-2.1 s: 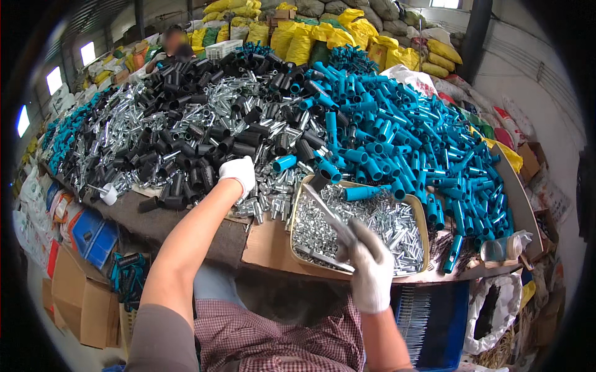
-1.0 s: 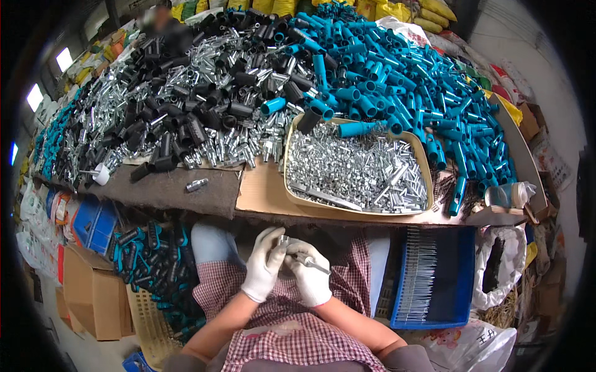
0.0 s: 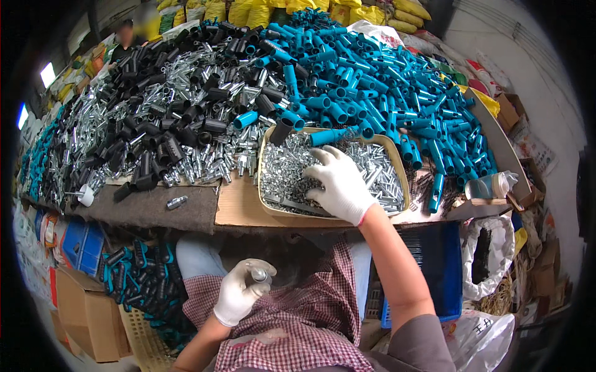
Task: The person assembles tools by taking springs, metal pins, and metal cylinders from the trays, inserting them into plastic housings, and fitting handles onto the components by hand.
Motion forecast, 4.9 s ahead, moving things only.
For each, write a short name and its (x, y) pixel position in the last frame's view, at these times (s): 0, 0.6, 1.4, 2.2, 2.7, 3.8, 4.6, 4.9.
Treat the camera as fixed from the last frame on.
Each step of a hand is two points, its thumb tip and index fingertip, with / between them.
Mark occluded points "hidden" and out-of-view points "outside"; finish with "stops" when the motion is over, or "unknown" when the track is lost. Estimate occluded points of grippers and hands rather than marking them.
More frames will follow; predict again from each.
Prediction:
long slotted metal tube: (259, 274) (222, 246) (223, 254) (257, 272) (271, 292) (295, 294) (247, 282) (248, 292)
wire coil spring: hidden (291, 293) (283, 291) (274, 286) hidden (308, 287) (263, 264) (268, 281)
long metal pin: hidden hidden hidden hidden hidden (403, 265) (285, 288) (321, 268)
left hand: (272, 286)/(266, 270) (264, 279)/(258, 250) (256, 278)/(236, 235) (241, 270)/(228, 229) (264, 304)/(272, 279) (286, 305)/(293, 286) (255, 300)/(243, 270) (253, 305)/(246, 283)
right hand: (314, 191)/(309, 172) (295, 299)/(290, 291) (280, 299)/(274, 289) (281, 297)/(276, 284) (295, 289)/(284, 284) (400, 268)/(402, 263) (279, 296)/(278, 287) (335, 272)/(333, 264)

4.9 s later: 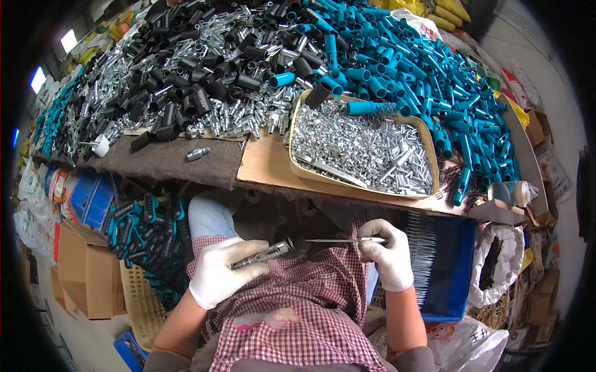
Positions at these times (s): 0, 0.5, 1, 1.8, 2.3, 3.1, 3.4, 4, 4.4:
long slotted metal tube: (263, 255) (277, 269) (288, 266) (287, 261) (295, 261) (285, 267) (273, 277) hidden hidden
wire coil spring: (286, 246) (297, 264) (305, 261) (304, 256) (312, 255) (301, 264) hidden hidden hidden
long metal pin: (343, 241) (317, 258) hidden hidden hidden hidden hidden hidden hidden
teal plastic tube housing: (461, 186) (461, 186) (461, 186) (461, 186) (461, 175) (338, 261) (308, 272) (294, 284) (311, 264)
left hand: (265, 270)/(262, 245) (283, 282)/(284, 261) (285, 281)/(286, 257) (289, 275)/(289, 255) (293, 276)/(294, 254) (285, 281)/(285, 257) (288, 291)/(291, 260) (301, 299)/(307, 266) (305, 285)/(307, 253)
right hand: (356, 247)/(355, 238) (300, 267)/(310, 258) (318, 253)/(293, 249) (343, 239)/(334, 218) (454, 184)/(467, 182) (349, 267)/(337, 245) (317, 275)/(309, 251) (301, 277)/(293, 255) (329, 118)/(330, 117)

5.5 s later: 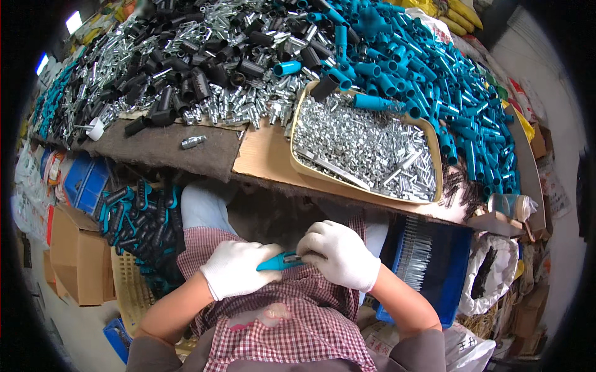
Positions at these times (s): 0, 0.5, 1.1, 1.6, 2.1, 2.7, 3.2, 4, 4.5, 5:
teal plastic tube housing: (282, 261) (281, 267) (296, 279) (298, 252) (295, 266) (280, 264) (279, 264) (279, 264) (279, 276) (298, 265)
left hand: (277, 276)/(274, 255) (281, 278)/(277, 259) (285, 291)/(291, 268) (286, 270)/(288, 245) (297, 276)/(294, 252) (289, 264)/(297, 224) (290, 269)/(300, 234) (291, 268)/(296, 234) (291, 278)/(293, 241) (284, 275)/(287, 247)
right hand: (306, 260)/(304, 253) (293, 270)/(295, 258) (293, 283)/(290, 274) (314, 204)/(315, 195) (362, 143)/(364, 140) (307, 241)/(303, 236) (299, 251)/(293, 247) (299, 255)/(294, 249) (302, 270)/(293, 255) (355, 154)/(358, 153)

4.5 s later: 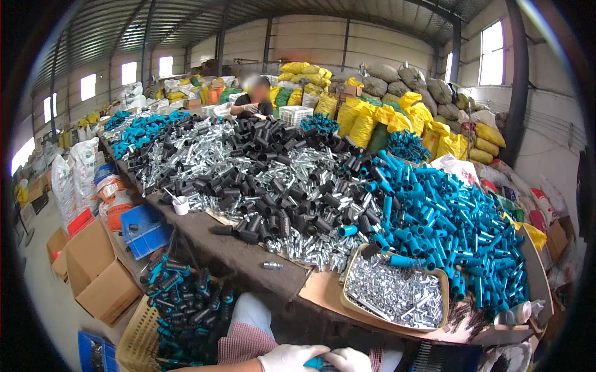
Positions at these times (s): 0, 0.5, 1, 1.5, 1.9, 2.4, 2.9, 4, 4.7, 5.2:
silver metal cylinder: hidden hidden (297, 357) (294, 356) (292, 355) (289, 355) (294, 361) outside outside hidden
teal plastic tube housing: (317, 364) (328, 358) (324, 326) (320, 325) (323, 328) (309, 323) (320, 332) (328, 348) outside (334, 359)
black plastic grip sleeve: (371, 250) (371, 250) (371, 250) (371, 250) (371, 250) (371, 250) (360, 320) (350, 320) (334, 358) (340, 352)
left hand: outside/(326, 349) (315, 368)/(323, 350) (314, 338)/(318, 323) (311, 338)/(313, 322) (311, 343)/(316, 328) (297, 325)/(307, 322) (311, 334)/(318, 331) (312, 350)/(325, 351) (332, 364)/(332, 363) (342, 358)/(334, 358)
right hand: (329, 369)/(325, 357) (384, 294)/(386, 293) (334, 334)/(338, 330) (324, 333)/(329, 333) (321, 332)/(324, 323) (381, 252)/(376, 237) (378, 312)/(362, 318) (363, 333)/(347, 309) (351, 354)/(348, 337) (442, 323)/(445, 320)

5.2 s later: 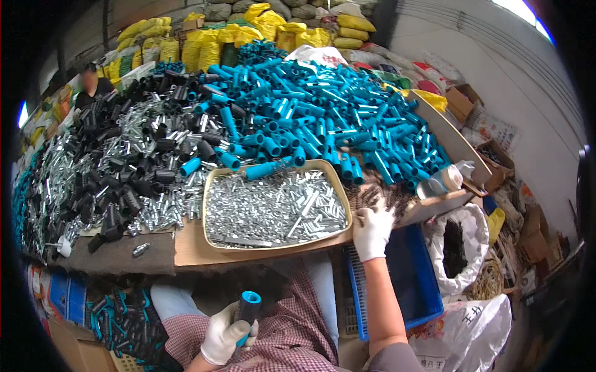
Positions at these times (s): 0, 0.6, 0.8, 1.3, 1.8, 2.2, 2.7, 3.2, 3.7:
teal plastic tube housing: (245, 323) (238, 302) (219, 309) (197, 274) (188, 261) (202, 263) (215, 316) (222, 327) (230, 343)
black plastic grip sleeve: (247, 312) (237, 296) (220, 300) (185, 261) (167, 248) (188, 256) (210, 311) (220, 324) (227, 343)
black coil spring: hidden hidden hidden (207, 245) (199, 254) (224, 247) (240, 289) hidden hidden
teal pistol-grip handle: hidden hidden hidden hidden (219, 92) (232, 121) (284, 252) (256, 285) (273, 307)
left hand: (244, 323)/(252, 317) (250, 318)/(243, 293) (244, 320)/(231, 289) (210, 284)/(202, 262) (194, 280)/(199, 253) (210, 279)/(206, 250) (234, 332)/(220, 296) (241, 340)/(225, 310) (238, 351)/(240, 328)
right hand: (356, 218)/(358, 214) (270, 281)/(264, 278) (250, 289)/(242, 285) (185, 212)/(176, 196) (216, 96)/(227, 91) (232, 118)/(238, 107) (309, 224)/(274, 227) (279, 260)/(254, 258) (268, 331)/(249, 323)

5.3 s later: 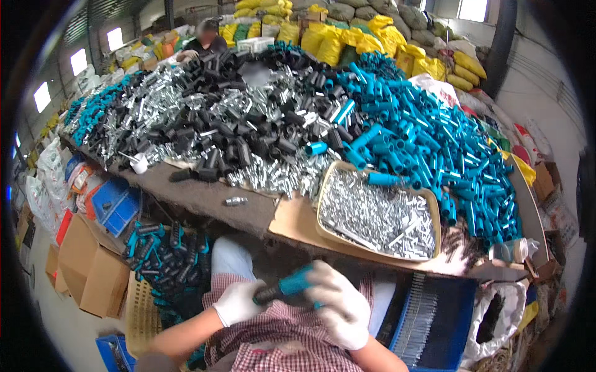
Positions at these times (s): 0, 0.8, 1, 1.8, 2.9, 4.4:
silver metal cylinder: hidden hidden hidden (283, 274) (294, 294) (289, 300)
teal plastic tube housing: (264, 297) (282, 319) (289, 309) (304, 295) (314, 305) (315, 310)
black plastic grip sleeve: (268, 294) (294, 319) (302, 317) (318, 305) hidden hidden
teal pistol-grip handle: (300, 284) (332, 312) (325, 333) (364, 312) (363, 312) (377, 308)
left hand: (273, 316)/(273, 303) (279, 327)/(272, 318) (280, 294)/(281, 282) (266, 254)/(266, 255) (277, 293)/(282, 278) (267, 302)/(274, 294)
right hand: (337, 296)/(322, 279) (328, 274)/(327, 270) (294, 299)/(286, 290) (297, 300)/(301, 273) (298, 309)/(299, 295) (301, 315)/(304, 295)

